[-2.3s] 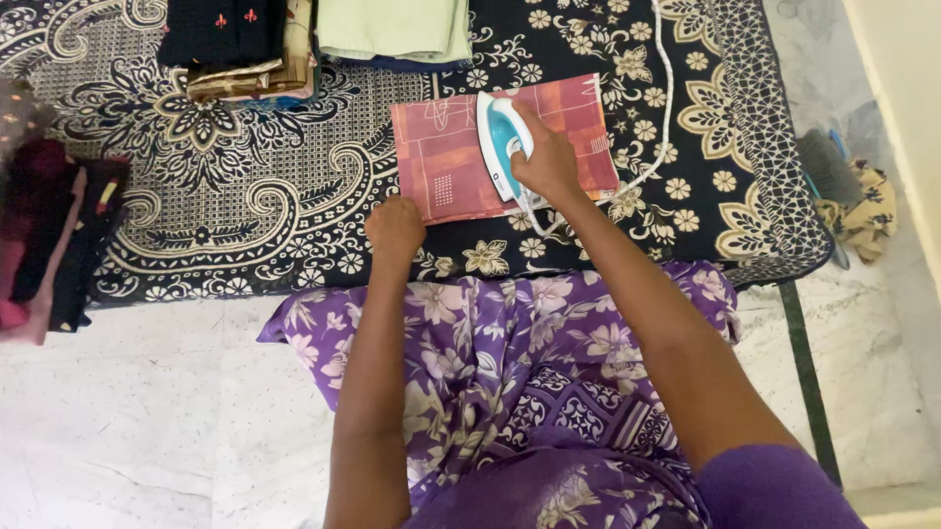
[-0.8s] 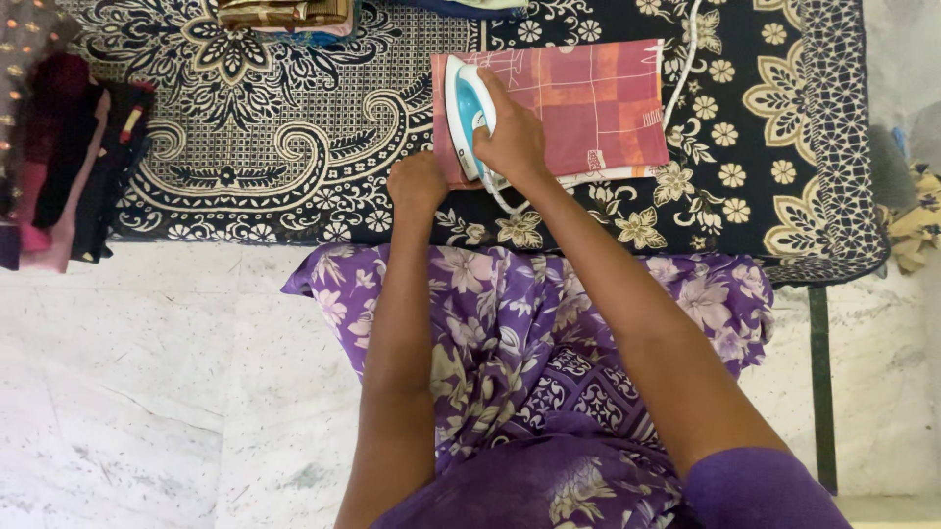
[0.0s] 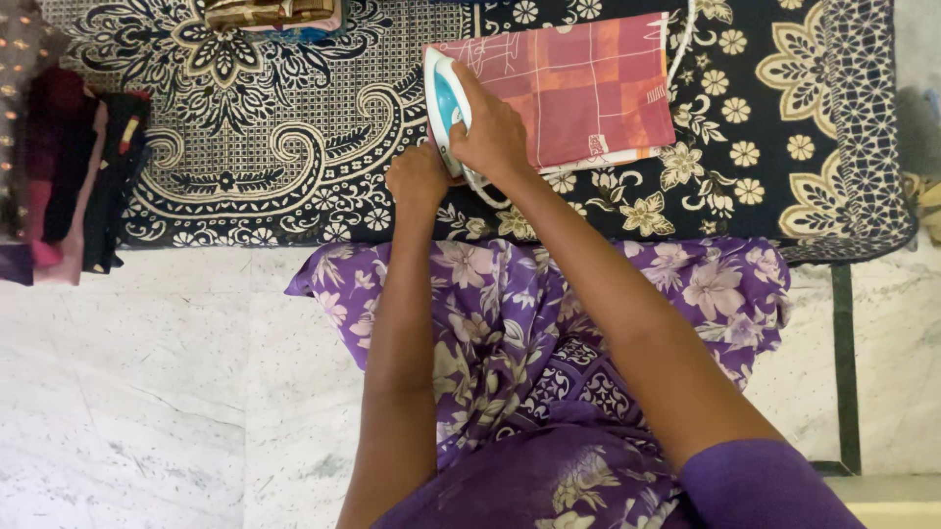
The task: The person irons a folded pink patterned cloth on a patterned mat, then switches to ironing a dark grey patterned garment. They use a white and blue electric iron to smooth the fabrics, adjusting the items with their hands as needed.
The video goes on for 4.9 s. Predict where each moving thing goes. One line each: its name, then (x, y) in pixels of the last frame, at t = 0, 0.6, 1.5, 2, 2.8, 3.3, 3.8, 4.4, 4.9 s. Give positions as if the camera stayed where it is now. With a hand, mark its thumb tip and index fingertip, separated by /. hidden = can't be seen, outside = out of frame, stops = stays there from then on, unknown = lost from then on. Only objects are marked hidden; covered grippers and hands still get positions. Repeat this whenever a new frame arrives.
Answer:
white and blue electric iron: (448, 112) (511, 135) (558, 121) (631, 123) (649, 96) (674, 81) (748, 157) (757, 164) (751, 167)
folded pink patterned cloth: (551, 97) (544, 100) (549, 96) (549, 96) (549, 96) (549, 96) (547, 106) (523, 17) (579, 124)
left hand: (435, 163)/(427, 161) (438, 169)/(429, 163) (543, 228)/(549, 205) (609, 227)/(604, 213) (503, 135)/(479, 96) (501, 137)/(475, 99) (454, 129)/(430, 124) outside (693, 102)/(677, 46)
right hand: (463, 128)/(460, 62) (524, 151)/(525, 89) (570, 136)/(579, 74) (646, 142)/(659, 82) (660, 112)/(682, 53) (687, 86)/(716, 25) (761, 171)/(791, 116) (765, 178)/(802, 126) (760, 179)/(795, 128)

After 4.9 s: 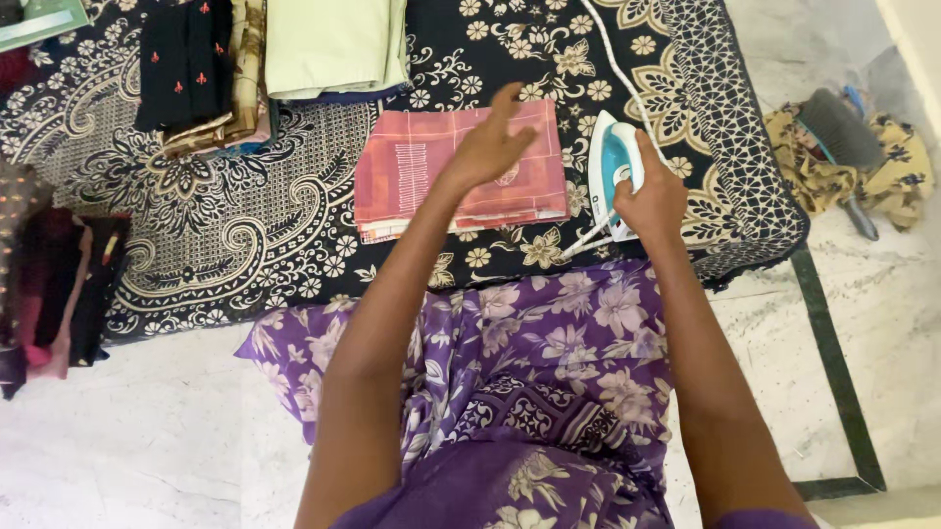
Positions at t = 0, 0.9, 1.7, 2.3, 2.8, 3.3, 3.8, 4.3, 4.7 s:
white and blue electric iron: (616, 173) (614, 171) (584, 161) (407, 222) (373, 207) (381, 201) (411, 194) (444, 184) (450, 182)
left hand: (531, 132)/(511, 89) (363, 171)/(317, 135) (375, 206)/(367, 202) (368, 227)/(338, 207) (370, 225)/(344, 214) (371, 236)/(361, 208) (374, 237)/(369, 215) stops
right hand: (628, 183)/(642, 131) (622, 179)/(634, 125) (600, 172)/(606, 120) (405, 235)/(393, 184) (370, 219)/(346, 169) (376, 219)/(353, 176) (408, 208)/(389, 161) (440, 196)/(428, 147) (549, 201)/(526, 169)

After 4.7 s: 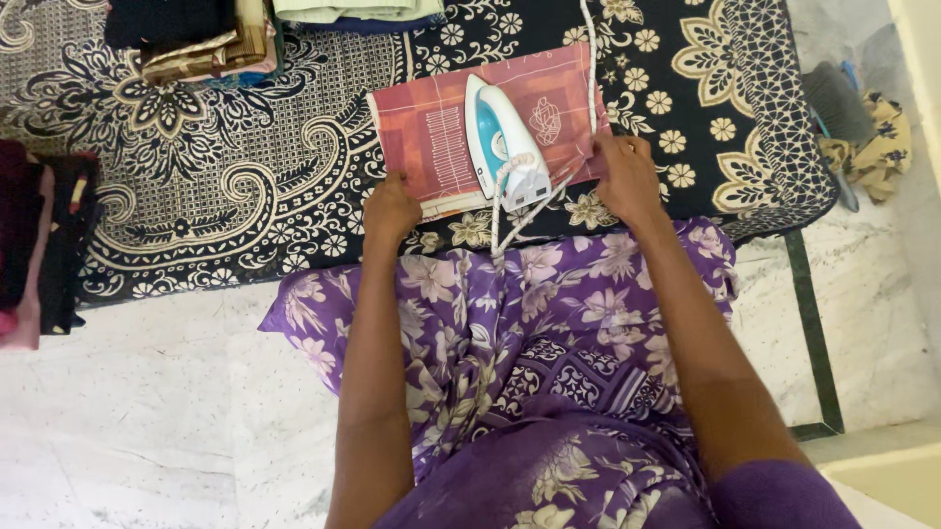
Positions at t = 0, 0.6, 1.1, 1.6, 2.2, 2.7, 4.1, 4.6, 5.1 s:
white and blue electric iron: (501, 143) (501, 143) (501, 143) (501, 143) (501, 143) (506, 142) (606, 115) (623, 121) (641, 104)
left hand: (407, 199)/(399, 175) (406, 199)/(397, 173) (405, 200)/(398, 175) (406, 197)/(398, 176) (407, 199)/(400, 176) (404, 199)/(397, 174) (406, 200)/(398, 176) (405, 200)/(397, 174) (403, 187)/(366, 177)
right hand: (609, 172)/(591, 137) (647, 181)/(627, 162) (595, 165)/(609, 155) (624, 169)/(620, 165) (598, 174)/(621, 139) (521, 156)/(507, 129) (627, 119)/(619, 90) (647, 130)/(640, 100) (665, 114)/(656, 84)

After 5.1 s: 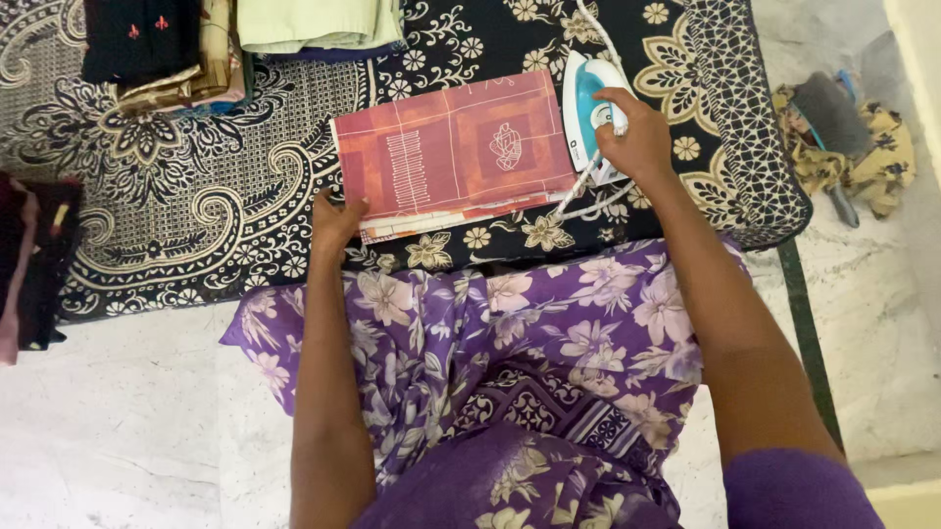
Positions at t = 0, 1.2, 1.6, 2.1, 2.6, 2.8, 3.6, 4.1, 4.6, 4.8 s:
white and blue electric iron: (595, 115) (636, 119) (608, 108) (503, 163) (493, 150) (493, 148) (498, 134) (522, 143) (540, 140) (542, 124)
folded pink patterned cloth: (451, 156) (520, 133) (526, 131) (507, 129) stops
left hand: (364, 202)/(332, 192) (570, 158)/(561, 133) (532, 177)/(535, 152) (490, 226)/(485, 197) (480, 221)/(480, 209) (479, 217)/(474, 212) (478, 214)/(470, 211) (478, 222)/(483, 208) stops
right hand: (609, 126)/(599, 95) (666, 124)/(661, 86) (642, 130)/(630, 91) (527, 177)/(508, 146) (504, 173)/(488, 144) (503, 169)/(488, 141) (507, 155)/(490, 127) (534, 160)/(518, 132) (550, 152)/(537, 126) (553, 135)/(539, 110)

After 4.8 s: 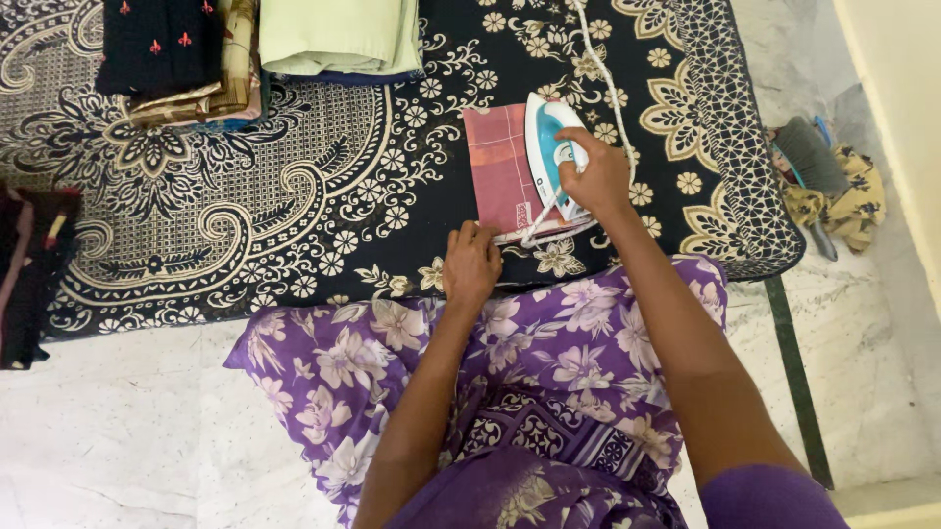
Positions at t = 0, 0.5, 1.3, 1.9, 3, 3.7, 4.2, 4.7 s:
white and blue electric iron: (557, 153) (575, 155) (634, 142) (671, 156) (634, 169) (433, 206) (412, 196) (396, 189)
folded pink patterned cloth: (515, 170) (515, 170) (515, 170) (522, 175) (472, 181) (370, 182) stops
left hand: (491, 243)/(495, 232) (492, 244)/(496, 234) (498, 175)/(502, 160) (535, 135)/(525, 109) (415, 260)/(415, 237) (416, 245)/(407, 233) stops
right hand: (572, 164)/(559, 140) (593, 165)/(581, 138) (639, 152)/(632, 121) (686, 167)/(688, 122) (659, 190)/(655, 144) (469, 215)/(445, 172) (441, 202)/(425, 154) (423, 196)/(396, 143)

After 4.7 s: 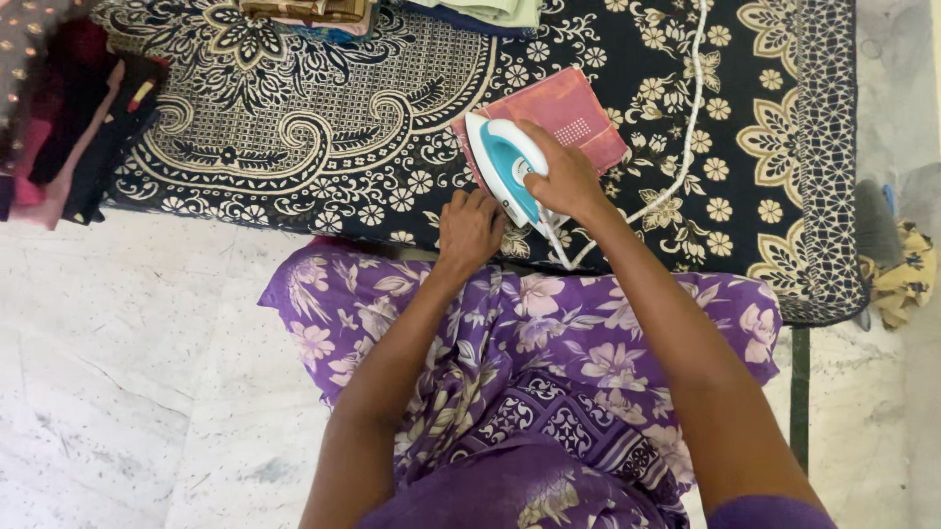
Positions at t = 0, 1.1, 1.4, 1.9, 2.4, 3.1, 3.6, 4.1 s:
white and blue electric iron: (507, 165) (505, 165) (512, 151) (537, 139) (542, 136) (564, 159) (593, 151) (643, 169)
folded pink patterned cloth: (544, 129) (544, 129) (544, 129) (544, 129) (544, 129) (544, 129) (544, 129) (552, 154)
left hand: (502, 218)/(496, 212) (489, 202)/(477, 184) (488, 198)/(478, 187) (495, 196)/(478, 190) (492, 193)/(474, 188) (493, 196)/(472, 185) (494, 196)/(475, 191) (493, 198)/(446, 172)
right hand: (532, 179)/(523, 121) (527, 176)/(515, 124) (533, 160)/(524, 108) (557, 145)/(552, 96) (559, 134)/(559, 85) (584, 162)/(585, 112) (614, 157)/(620, 107) (661, 175)/(667, 125)

